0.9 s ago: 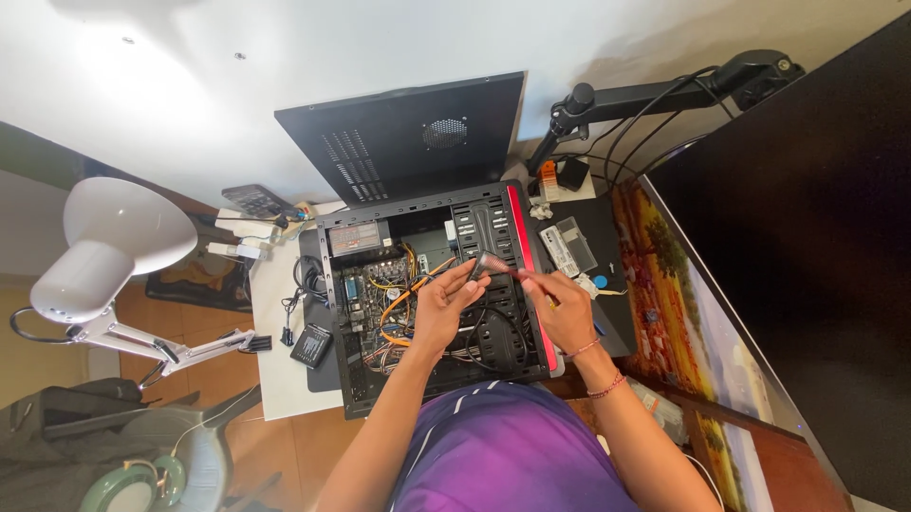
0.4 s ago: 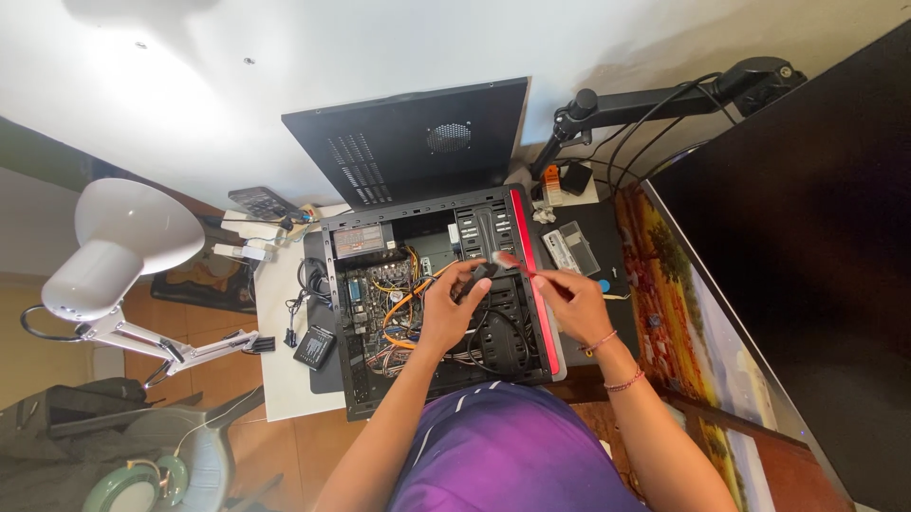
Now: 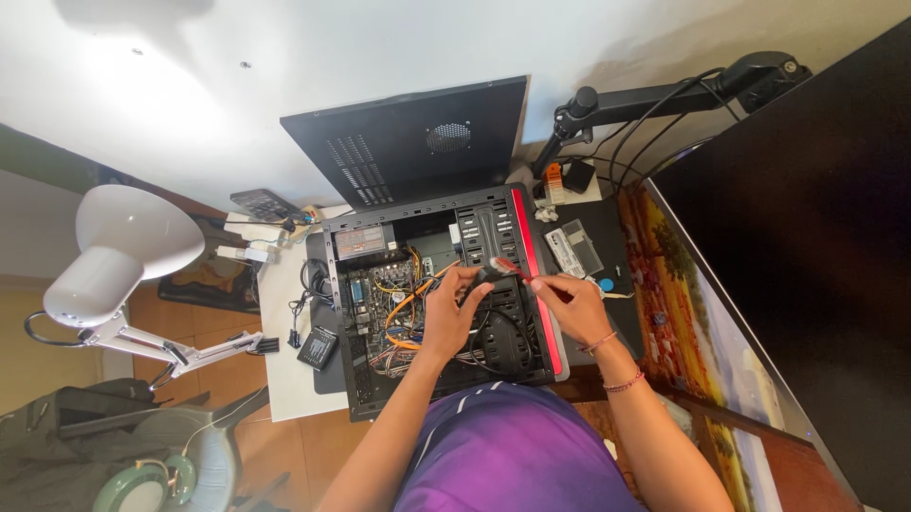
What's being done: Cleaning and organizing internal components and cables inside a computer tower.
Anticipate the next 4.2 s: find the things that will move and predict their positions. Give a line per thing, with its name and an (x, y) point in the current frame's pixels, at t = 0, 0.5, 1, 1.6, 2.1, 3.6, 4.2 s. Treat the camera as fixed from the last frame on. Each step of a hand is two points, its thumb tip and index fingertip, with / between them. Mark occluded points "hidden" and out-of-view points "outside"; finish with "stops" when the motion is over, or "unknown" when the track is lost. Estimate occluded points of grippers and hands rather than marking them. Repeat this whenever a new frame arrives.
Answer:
small red-handled brush: (528, 277) (522, 281) (525, 281) (522, 295) (518, 296) (509, 307) (512, 307)
left hand: (488, 287)/(481, 272) (471, 276)/(476, 267) (469, 276)/(474, 299) (468, 279)/(476, 302) (468, 282)/(485, 300) (476, 282)/(484, 295) (470, 282)/(477, 297)
right hand: (533, 288)/(529, 283) (530, 290)/(528, 278) (533, 291)/(530, 279) (530, 301)/(526, 287) (526, 303)/(522, 289) (512, 315)/(507, 302) (520, 313)/(513, 303)

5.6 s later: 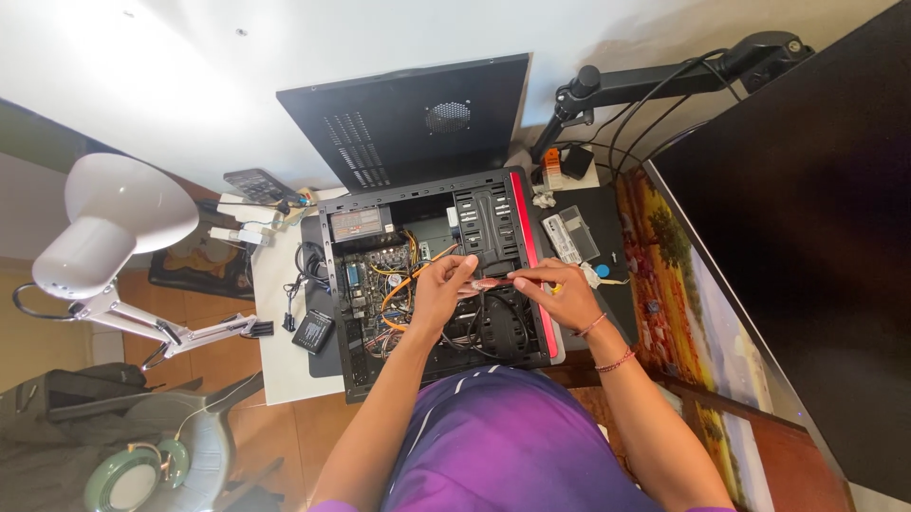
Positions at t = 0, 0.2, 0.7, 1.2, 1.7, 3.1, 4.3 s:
small red-handled brush: (511, 282) (522, 269) (526, 254) (530, 254) (527, 268) (508, 269) (521, 247)
black cable with connector: (487, 267) (486, 262) (485, 259) (489, 263) (480, 262) (472, 272) (463, 264)
left hand: (471, 259)/(478, 266) (475, 260)/(479, 263) (485, 264)/(478, 261) (493, 268)/(482, 260) (471, 259)/(482, 255) (468, 268)/(492, 274) (453, 259)/(462, 271)
right hand: (520, 284)/(516, 273) (527, 277)/(524, 266) (537, 261)/(536, 252) (540, 262)/(540, 254) (529, 273)/(523, 265) (518, 274)/(513, 262) (530, 263)/(527, 253)

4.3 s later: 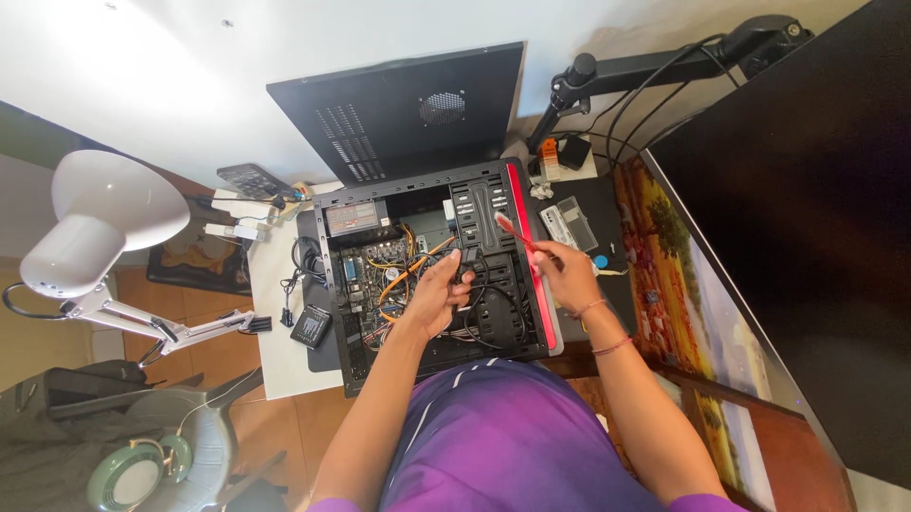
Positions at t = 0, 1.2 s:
black cable with connector: (465, 257) (491, 247)
left hand: (455, 253)/(465, 265) (489, 263)/(488, 243)

